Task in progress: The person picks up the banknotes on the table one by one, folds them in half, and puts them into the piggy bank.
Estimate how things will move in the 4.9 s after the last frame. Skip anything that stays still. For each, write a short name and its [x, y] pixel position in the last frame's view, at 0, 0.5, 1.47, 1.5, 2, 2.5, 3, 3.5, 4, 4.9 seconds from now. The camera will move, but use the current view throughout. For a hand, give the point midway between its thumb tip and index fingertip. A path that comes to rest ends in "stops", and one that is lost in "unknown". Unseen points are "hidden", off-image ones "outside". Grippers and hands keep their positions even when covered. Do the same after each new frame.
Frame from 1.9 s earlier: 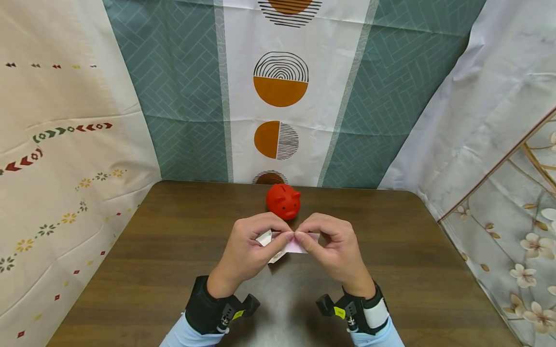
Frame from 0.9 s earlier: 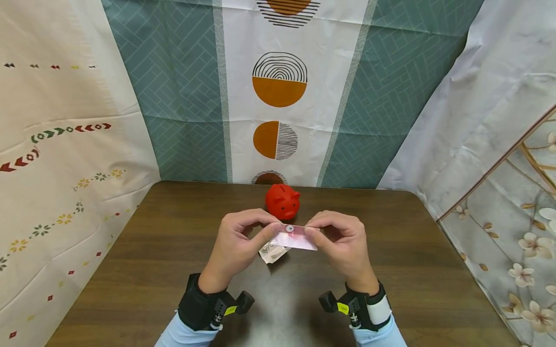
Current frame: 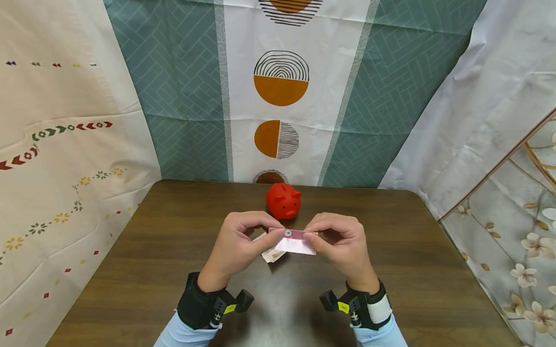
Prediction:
left hand: [281, 234] [283, 237] [284, 240] [285, 240] [288, 242] [286, 237] [278, 227] [275, 224] [278, 229] [282, 234]
right hand: [303, 236] [299, 239] [294, 241] [294, 241] [292, 241] [293, 239] [301, 232] [307, 229] [303, 231] [294, 237]

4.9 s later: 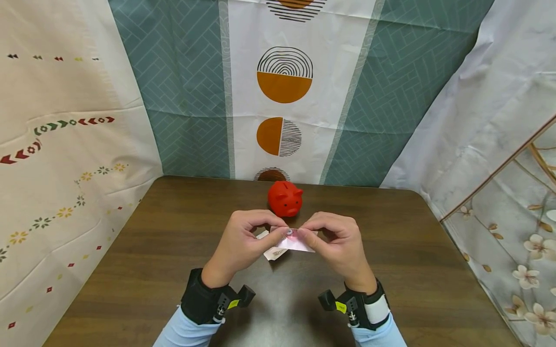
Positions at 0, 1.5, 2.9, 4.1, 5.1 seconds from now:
pink folded banknote: [295, 240] [303, 217] [297, 234] [299, 232] [297, 241]
left hand: [285, 233] [294, 224] [289, 233] [285, 230] [291, 238]
right hand: [297, 235] [297, 214] [299, 233] [310, 230] [299, 238]

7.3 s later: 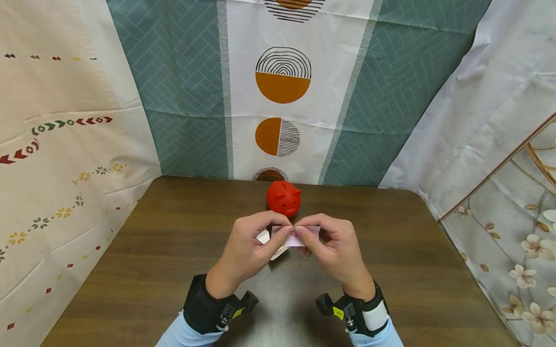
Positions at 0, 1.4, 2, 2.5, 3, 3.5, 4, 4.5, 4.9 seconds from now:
pink folded banknote: [295, 238] [296, 236] [293, 232] [294, 225] [294, 223] [295, 226] [293, 229] [297, 235] [300, 234]
left hand: [289, 231] [283, 230] [277, 224] [270, 222] [270, 220] [268, 225] [280, 231] [290, 235] [289, 234]
right hand: [293, 233] [303, 230] [304, 228] [311, 221] [311, 220] [316, 224] [299, 230] [292, 236] [300, 235]

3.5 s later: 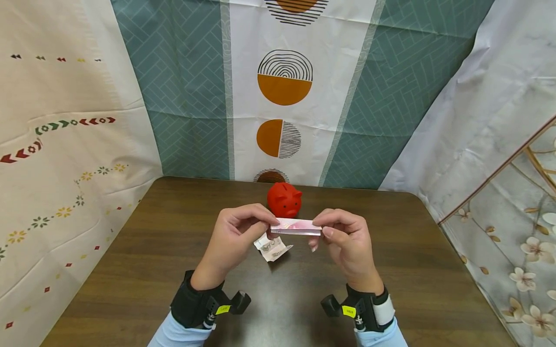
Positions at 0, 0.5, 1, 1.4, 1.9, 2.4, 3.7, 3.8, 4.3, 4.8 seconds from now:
left hand: [270, 225] [282, 231] [291, 235] [291, 234] [284, 233] [283, 229] [284, 223] [283, 223] [280, 218] [288, 230]
right hand: [317, 225] [300, 230] [293, 236] [301, 235] [307, 235] [306, 227] [306, 226] [306, 226] [306, 228] [303, 231]

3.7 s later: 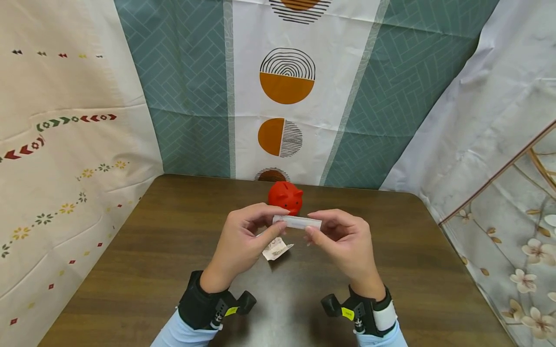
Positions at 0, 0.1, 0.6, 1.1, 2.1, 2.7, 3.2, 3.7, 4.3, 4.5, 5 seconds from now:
left hand: [285, 223] [285, 223] [281, 218] [289, 230] [291, 233] [286, 232] [284, 229] [288, 228] [289, 228] [287, 229] [283, 226]
right hand: [307, 226] [308, 226] [308, 228] [305, 231] [295, 236] [300, 235] [305, 230] [300, 231] [298, 229] [297, 229] [302, 228]

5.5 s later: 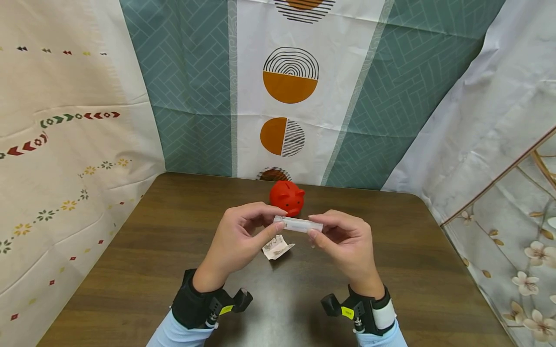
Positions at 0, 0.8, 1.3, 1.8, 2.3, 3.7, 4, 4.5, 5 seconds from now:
pink folded banknote: [298, 225] [299, 221] [302, 232] [301, 235] [301, 232] [298, 210] [302, 192] [295, 174] [293, 174]
left hand: [282, 223] [281, 221] [295, 233] [295, 233] [290, 229] [274, 210] [278, 205] [283, 193] [284, 195]
right hand: [308, 226] [311, 226] [300, 233] [296, 235] [302, 233] [311, 215] [311, 194] [297, 171] [295, 170]

